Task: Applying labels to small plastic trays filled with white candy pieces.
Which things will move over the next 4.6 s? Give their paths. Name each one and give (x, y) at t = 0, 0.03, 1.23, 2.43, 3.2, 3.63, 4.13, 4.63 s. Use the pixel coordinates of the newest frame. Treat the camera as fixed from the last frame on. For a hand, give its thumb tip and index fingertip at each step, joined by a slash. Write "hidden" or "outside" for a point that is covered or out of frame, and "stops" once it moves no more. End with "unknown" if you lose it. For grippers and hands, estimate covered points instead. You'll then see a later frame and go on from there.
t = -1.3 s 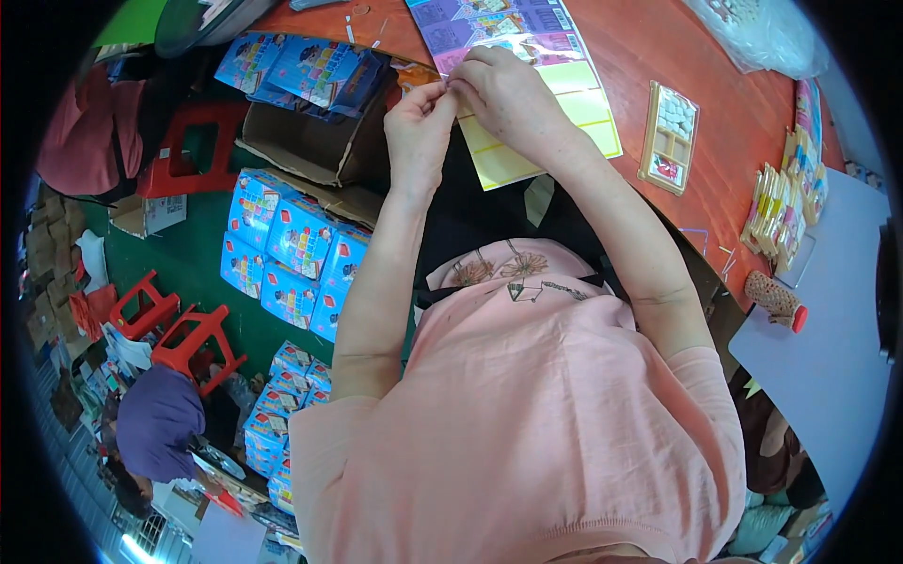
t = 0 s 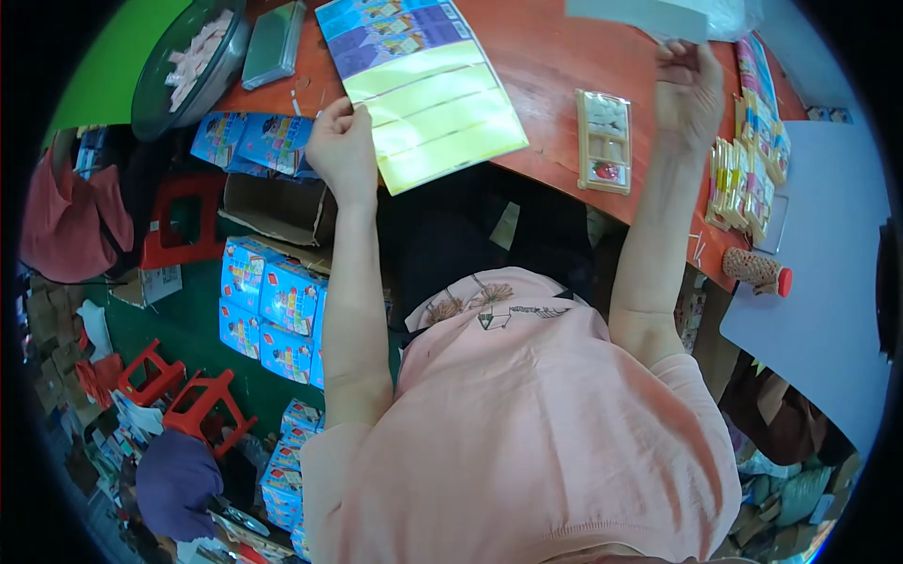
yellow-backed label sheet: (416, 85) (416, 80) (402, 68) stops
pink label strip: (638, 14) (661, 18) (609, 135) (592, 149) (557, 198) (577, 232) (601, 281) (593, 274)
yellow plastic tray of white candy: (604, 141) (604, 141) (604, 141) (604, 141) (557, 197) (559, 220) (569, 289) (580, 285)
left hand: (366, 107)/(365, 103) (367, 102)/(365, 99) (573, 126)/(542, 98) (553, 143)/(540, 124) (550, 209)/(542, 202) (549, 241)/(554, 223) (573, 283)/(590, 262) (574, 277)/(592, 257)
right hand: (697, 45)/(691, 38) (710, 52)/(704, 44) (659, 143)/(665, 123) (628, 161)/(623, 147) (575, 201)/(584, 176) (609, 207)/(599, 200) (597, 284)/(585, 266) (583, 259)/(579, 208)

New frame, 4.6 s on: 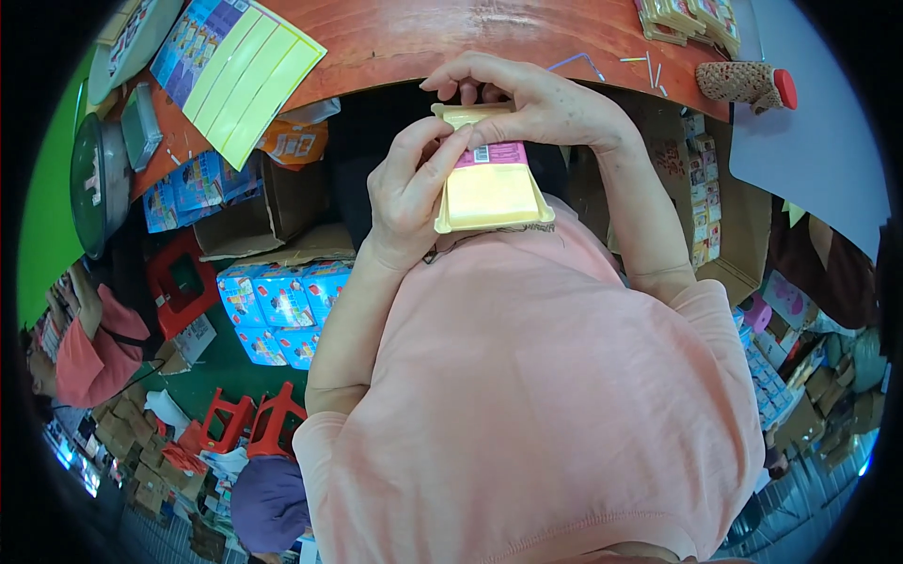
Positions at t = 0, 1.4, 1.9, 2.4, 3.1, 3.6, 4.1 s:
yellow-backed label sheet: (233, 75) (226, 62) (221, 72) (231, 66) (227, 73) (256, 53) (290, 82)
yellow plastic tray of white candy: (490, 172) outside outside stops
left hand: (472, 167)/(470, 135) (244, 123)/(217, 131) (205, 146)/(193, 153) (227, 124)/(216, 129) (233, 125)/(215, 132) (255, 126)/(229, 128) (253, 134)/(265, 114)
right hand: (464, 142)/(432, 88) outside (294, 65)/(281, 18) outside outside outside (307, 55)/(310, 14)

